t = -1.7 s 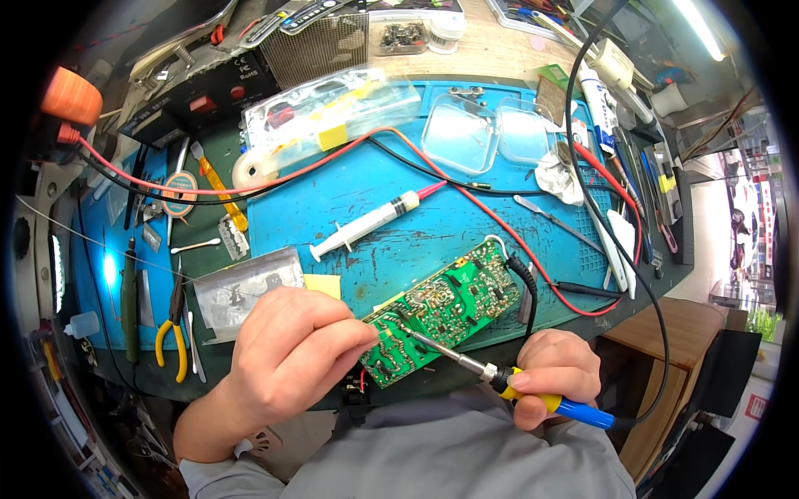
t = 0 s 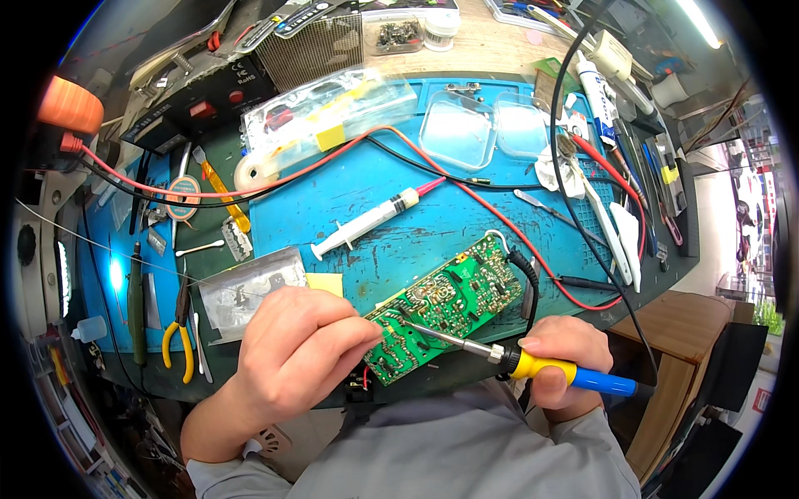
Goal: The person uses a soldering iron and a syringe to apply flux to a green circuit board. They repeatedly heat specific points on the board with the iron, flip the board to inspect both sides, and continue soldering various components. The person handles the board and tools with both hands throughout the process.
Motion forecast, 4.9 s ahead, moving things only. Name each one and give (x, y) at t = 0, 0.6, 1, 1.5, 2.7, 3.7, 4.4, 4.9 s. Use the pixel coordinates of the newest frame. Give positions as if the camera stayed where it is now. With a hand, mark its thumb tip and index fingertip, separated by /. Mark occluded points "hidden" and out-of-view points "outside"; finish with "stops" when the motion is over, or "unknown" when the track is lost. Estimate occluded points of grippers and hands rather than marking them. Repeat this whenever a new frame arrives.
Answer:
green circuit board: (442, 309) (442, 309) (442, 309) (442, 309) (436, 323) (523, 364) (532, 375) (530, 384)
yellow and blue soldering iron: (524, 362) (527, 363) (530, 362) (524, 362) (454, 285) (603, 359) (612, 363) (608, 364)
thin solder wire: hidden (162, 267) (162, 263) hidden (254, 342) stops
right hand: (525, 375)/(522, 346) (529, 372)/(524, 345) (534, 372)/(527, 345) (528, 372)/(524, 345) (460, 345)/(433, 316) (571, 406)/(560, 380) (604, 397)/(568, 375) (578, 417)/(591, 396)

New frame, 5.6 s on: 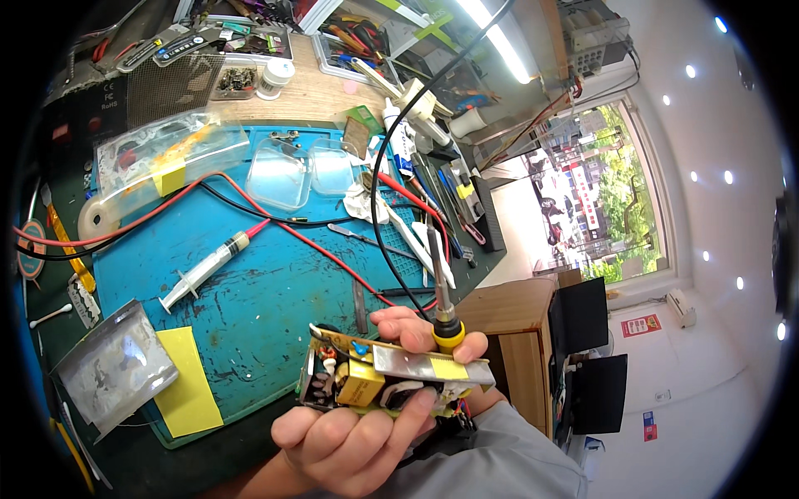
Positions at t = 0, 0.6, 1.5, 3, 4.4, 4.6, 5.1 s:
green circuit board: (393, 377) (391, 355) (411, 346) (406, 383) (312, 364) (302, 355) (295, 338)
yellow and blue soldering iron: (448, 333) (440, 302) (464, 300) (489, 366) (294, 321) (331, 313) (415, 358)
left hand: (419, 411)/(420, 395) (407, 418)/(438, 387) (416, 406)/(447, 376) (444, 453)/(446, 427) (287, 418)/(184, 378) (269, 407)/(197, 351) (273, 404)/(189, 344)
right hand: (442, 370)/(434, 344) (462, 329)/(420, 309) (467, 328)/(439, 308) (480, 394)/(466, 388) (319, 364)/(290, 338) (339, 370)/(326, 336) (438, 381)/(412, 343)

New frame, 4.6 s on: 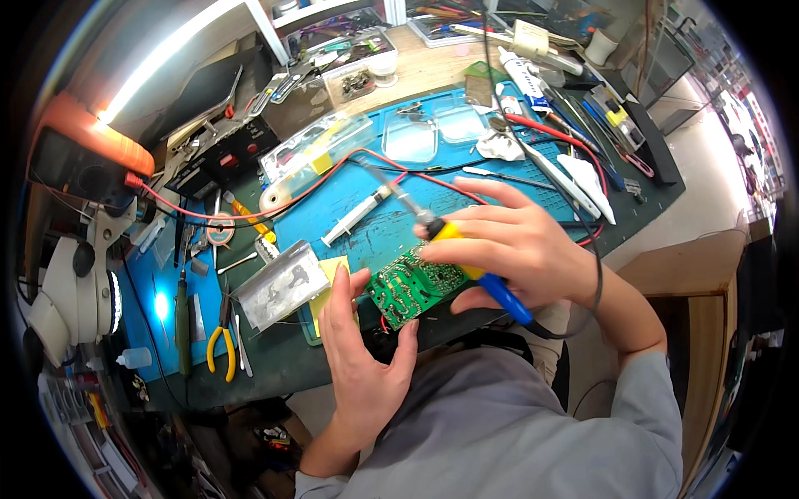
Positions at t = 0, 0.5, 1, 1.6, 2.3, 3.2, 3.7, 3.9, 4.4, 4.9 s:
green circuit board: (427, 274) (431, 265) (437, 258) stops
yellow and blue soldering iron: (446, 236) (526, 283) (528, 276) (514, 282) (516, 280) (517, 281) (517, 288) (516, 292) (510, 304) (512, 300)
right hand: (460, 291)/(432, 252) (546, 311)/(526, 268) (530, 271)/(524, 262) (515, 277)/(506, 269) (517, 274)/(507, 267) (519, 274)/(509, 267) (520, 278)/(508, 273) (519, 282)/(508, 275) (514, 302)/(508, 286) (515, 297)/(506, 285)

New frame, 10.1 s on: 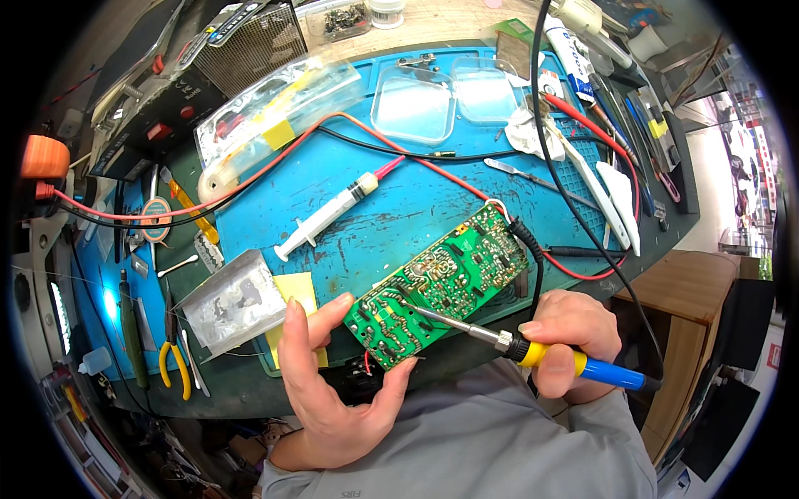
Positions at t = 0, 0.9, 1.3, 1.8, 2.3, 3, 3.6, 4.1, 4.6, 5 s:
green circuit board: (436, 287) (432, 285) (431, 283) (430, 282) (430, 279) (429, 281) (428, 282) (429, 284) (427, 284) (407, 280)
yellow and blue soldering iron: (529, 352) (526, 352) (523, 352) (523, 351) (525, 351) (522, 351) (524, 350) (529, 350) (527, 350) (568, 336)
right hand: (530, 348)/(523, 331) (529, 346)/(520, 330) (527, 348)/(520, 331) (528, 345)/(522, 332) (527, 345)/(521, 332) (527, 341)/(521, 329) (524, 344)/(520, 329) (530, 347)/(523, 330) (530, 348)/(521, 329) (554, 356)/(594, 323)

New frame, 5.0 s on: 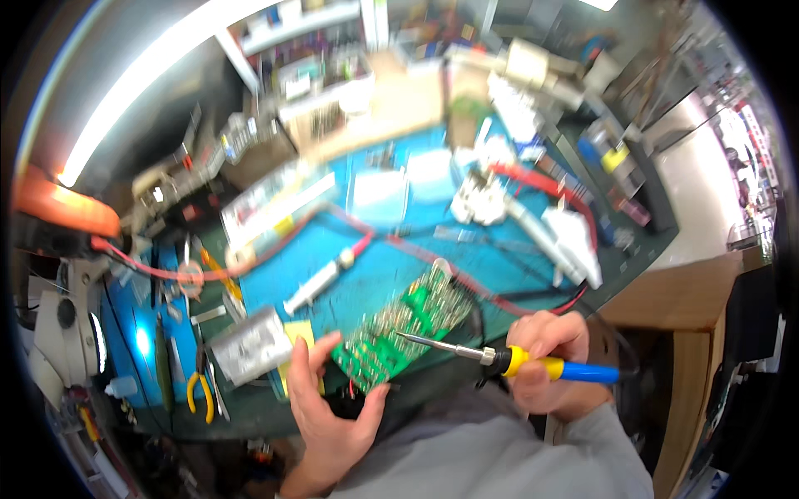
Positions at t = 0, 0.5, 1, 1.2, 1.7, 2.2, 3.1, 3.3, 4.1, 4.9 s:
green circuit board: (402, 329) (400, 315) (396, 319) (393, 320) (385, 317) (387, 313) (400, 317) stops
silver metal tweezers: (218, 394) (218, 394) (218, 394) (218, 394) (218, 394) (218, 394) (218, 394) (218, 394) (219, 382) (271, 436)
left hand: (382, 389)/(299, 337) (387, 372)/(307, 327) (383, 374)/(301, 332) (374, 376)/(297, 332) (362, 376)/(288, 330) (370, 375)/(292, 325) (143, 380)/(140, 375) (145, 345)/(139, 347) (236, 406)/(224, 412) (291, 461)/(289, 472)

